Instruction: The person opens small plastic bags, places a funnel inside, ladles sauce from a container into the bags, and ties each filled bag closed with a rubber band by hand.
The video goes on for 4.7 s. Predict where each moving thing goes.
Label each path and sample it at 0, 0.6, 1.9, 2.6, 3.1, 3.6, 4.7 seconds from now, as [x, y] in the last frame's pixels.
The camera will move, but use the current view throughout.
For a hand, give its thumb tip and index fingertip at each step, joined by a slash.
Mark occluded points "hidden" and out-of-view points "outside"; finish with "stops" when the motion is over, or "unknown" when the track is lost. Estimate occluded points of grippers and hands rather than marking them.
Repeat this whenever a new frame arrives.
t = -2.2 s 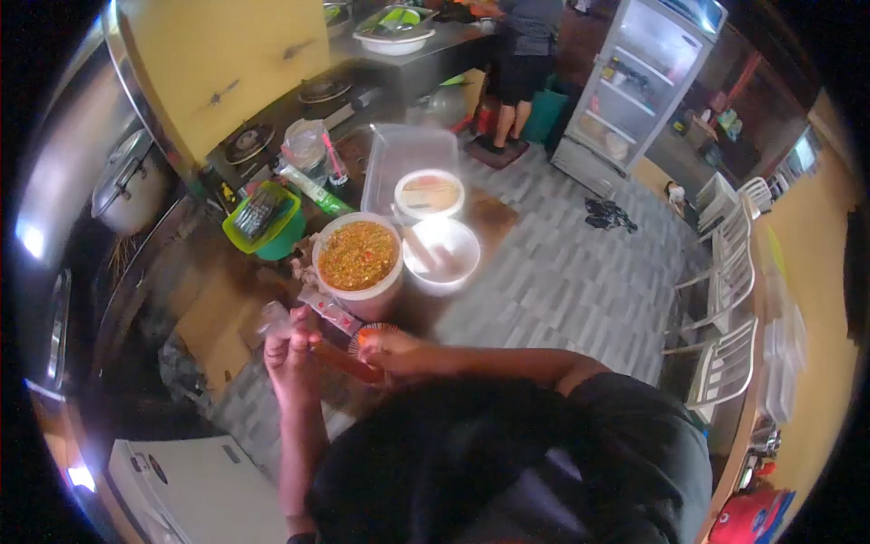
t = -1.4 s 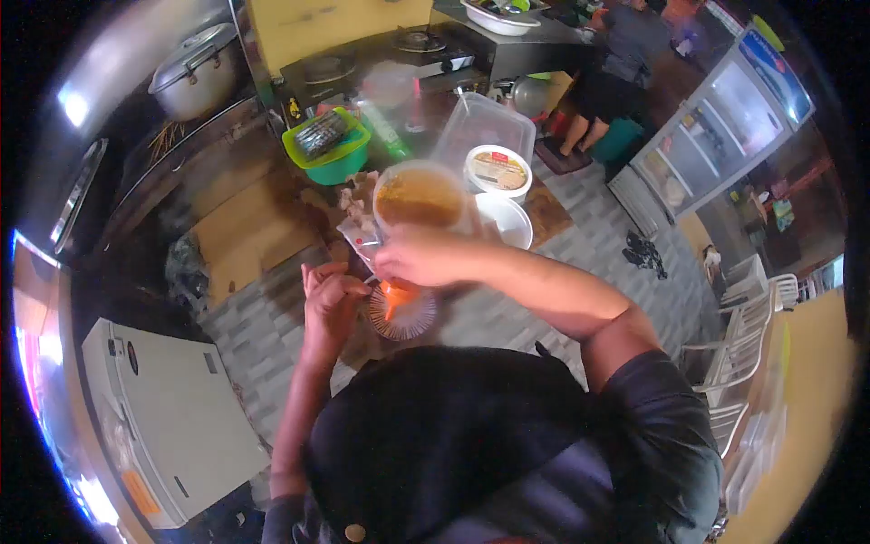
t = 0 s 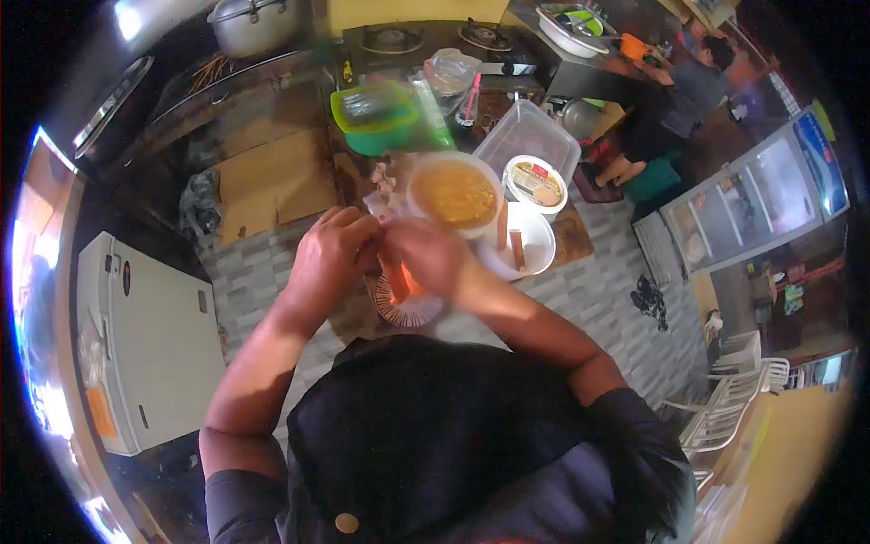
small clear plastic bag: [390, 268] [400, 288] [377, 268] [381, 266] [383, 264] [378, 262] [368, 246]
left hand: [372, 243]/[373, 233] [362, 265]/[381, 248] [366, 254]/[364, 249] [377, 253]/[376, 251] [376, 245]/[374, 247] [376, 249]/[374, 251] [365, 233]/[365, 231]
right hand: [397, 260]/[385, 237] [381, 238]/[378, 238] [376, 252]/[378, 248] [379, 254]/[379, 248] [388, 247]/[385, 246] [380, 247]/[382, 246] [373, 237]/[380, 229]

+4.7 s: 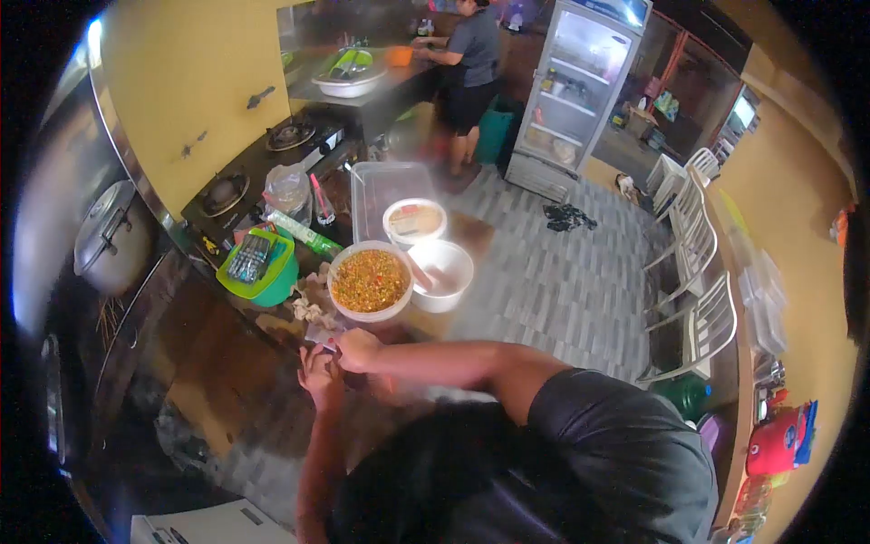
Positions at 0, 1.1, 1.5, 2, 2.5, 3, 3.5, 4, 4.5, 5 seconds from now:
small clear plastic bag: [343, 367] hidden hidden hidden hidden hidden [310, 358] [307, 359] [350, 322] [442, 246]
left hand: [332, 361]/[330, 358] [320, 353]/[317, 343] [321, 351]/[318, 329] [324, 354]/[321, 337] [325, 356]/[314, 343] [326, 354]/[324, 349] [304, 348]/[310, 339] [295, 347]/[302, 346] [331, 295]/[342, 285] [362, 272]/[363, 248]
right hand: [341, 358]/[340, 348] [317, 348]/[317, 346] [319, 354]/[315, 349] [318, 353]/[317, 343] [322, 358]/[323, 357] [320, 356]/[323, 358] [292, 318]/[294, 324] [292, 301]/[291, 306] [333, 309]/[327, 268] [437, 242]/[438, 221]

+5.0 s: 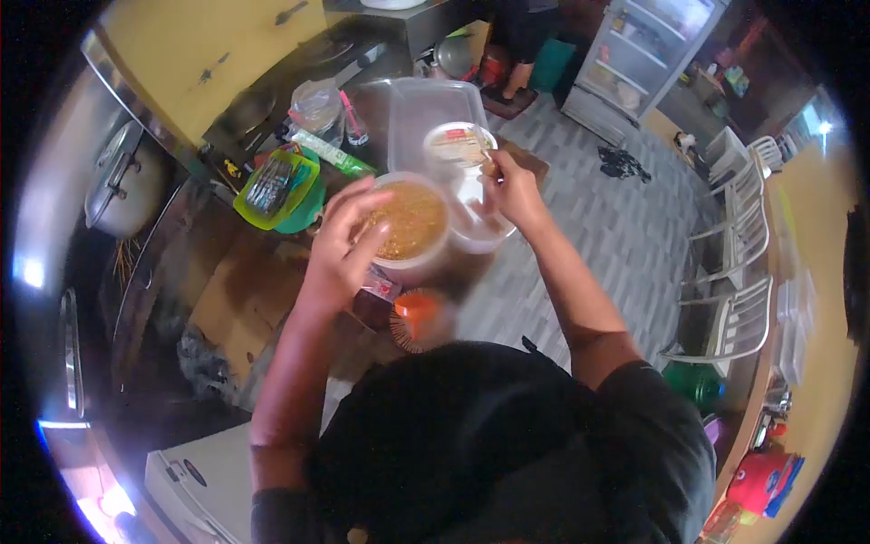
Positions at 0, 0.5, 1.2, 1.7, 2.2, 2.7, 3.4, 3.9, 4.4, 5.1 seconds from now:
small clear plastic bag: [489, 193] [464, 210] [460, 222] stops
small clear plastic bag: hidden hidden hidden hidden hidden [347, 237] [321, 241] [316, 269] [336, 265] [324, 257]
red and white pack of plastic bags: [379, 284] [379, 284] [360, 280] [366, 283] [364, 283] [352, 281] stops
left hand: [383, 229]/[386, 198] [312, 328]/[311, 318] [353, 286]/[350, 278] [356, 268]/[349, 263] [358, 244]/[353, 239] [339, 223]/[342, 220] [288, 226]/[297, 217] [276, 242]/[288, 233] [310, 231]/[307, 226] [297, 229]/[290, 219]
right hand: [484, 183]/[488, 159] [467, 191]/[468, 169] [541, 278]/[552, 261] [541, 308]/[552, 292] [532, 302]/[542, 287] [533, 299]/[541, 282] [442, 279]/[441, 248] [340, 291]/[328, 254] [364, 288]/[358, 269] [377, 305]/[372, 291]

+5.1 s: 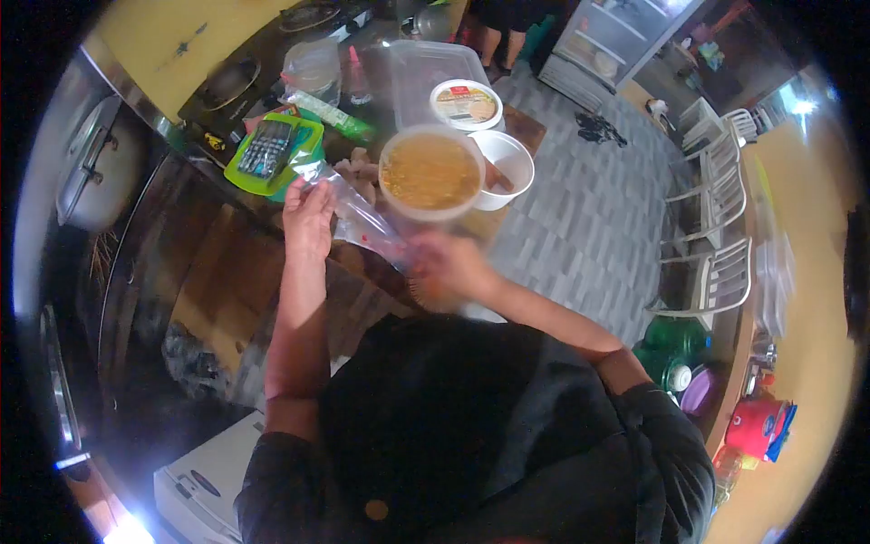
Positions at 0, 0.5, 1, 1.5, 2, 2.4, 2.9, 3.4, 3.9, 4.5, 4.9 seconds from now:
small clear plastic bag: [356, 212] [348, 211] [384, 225] [375, 246] [372, 306] [351, 299] [363, 318] [365, 316] [373, 330] [386, 297] [394, 292]
orange plastic funnel: [440, 268] [440, 268] [440, 268] [440, 268] [440, 268] [440, 268] [440, 268] [432, 273] [438, 267] [423, 234] [425, 228]
left hand: [322, 185]/[310, 175] [300, 191]/[293, 187] [354, 153]/[357, 154] [343, 182]/[330, 172] [327, 289]/[333, 277] [293, 263]/[305, 247] [341, 272]/[333, 247] [347, 276]/[350, 273] [369, 298]/[370, 294] [383, 277]/[382, 273] [393, 270]/[392, 267]
right hand: [421, 259]/[413, 245] [425, 268]/[413, 249] [455, 294]/[450, 288] [438, 300]/[431, 290] [410, 320]/[401, 306] [416, 316]/[406, 306] [430, 293]/[422, 288] [438, 288]/[426, 276] [444, 282]/[438, 255] [452, 257]/[453, 241] [449, 252]/[451, 238]

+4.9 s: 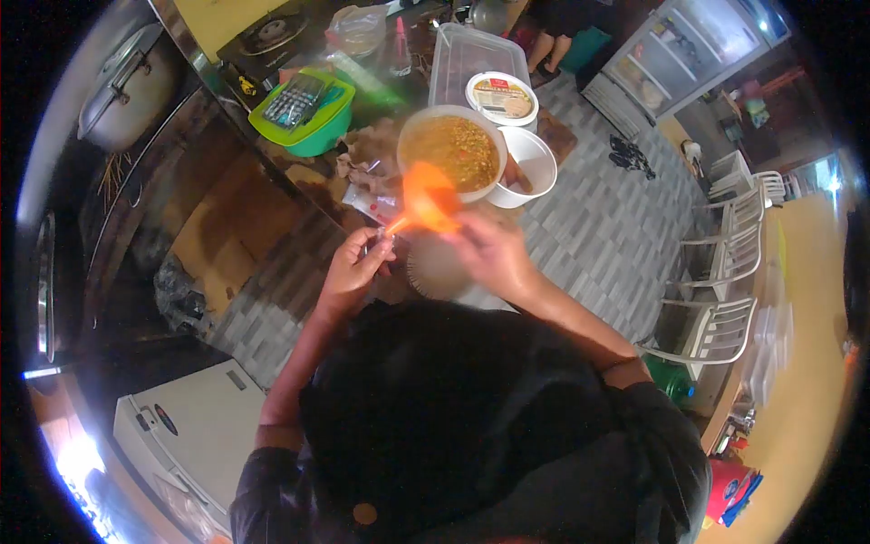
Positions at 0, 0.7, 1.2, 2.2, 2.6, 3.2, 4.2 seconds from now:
orange plastic funnel: [428, 200] [431, 195] [429, 206] [311, 286] [319, 276] [341, 261] [337, 265]
left hand: [389, 241]/[391, 238] [375, 225]/[388, 231] [396, 240]/[401, 239] [324, 306]/[314, 286] [328, 299]/[324, 282] [353, 291]/[350, 269] [340, 292]/[339, 272]
right hand: [449, 233]/[454, 219] [458, 235]/[458, 221] [457, 241]/[455, 223] [412, 136]/[417, 131] [435, 154]/[436, 145] [462, 151]/[459, 147] [442, 137]/[445, 141]

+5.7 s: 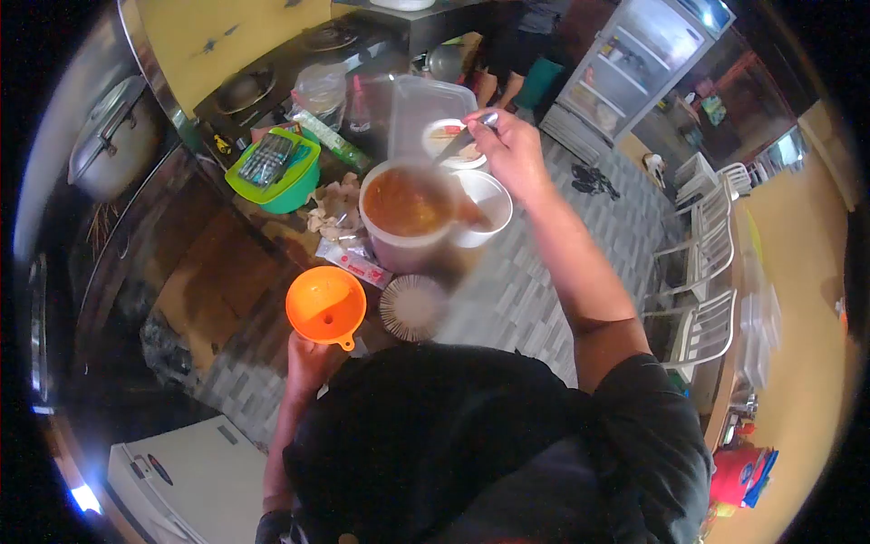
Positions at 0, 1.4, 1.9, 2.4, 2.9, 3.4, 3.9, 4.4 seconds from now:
small clear plastic bag: hidden [384, 277] [399, 261] [398, 262] [381, 272] hidden hidden hidden
orange plastic funnel: [326, 306] [372, 229] [387, 213] [383, 210] [366, 213] [326, 254] [299, 284] [307, 291]
metal ladle: [450, 150] [479, 155] [490, 146] [498, 167] [474, 140] [432, 191] hidden hidden
left hand: [336, 327]/[334, 312] [373, 253]/[379, 248] [397, 232]/[403, 223] [390, 233]/[398, 222] [373, 242]/[380, 229] [333, 275]/[338, 262] [308, 305]/[311, 289] [320, 313]/[314, 293]
right hand: [472, 126]/[467, 126] [553, 121]/[542, 122] [576, 101]/[561, 100] [561, 166]/[545, 153] [577, 116]/[563, 111] [451, 172]/[446, 169] [396, 204]/[394, 201] [393, 201]/[393, 197]

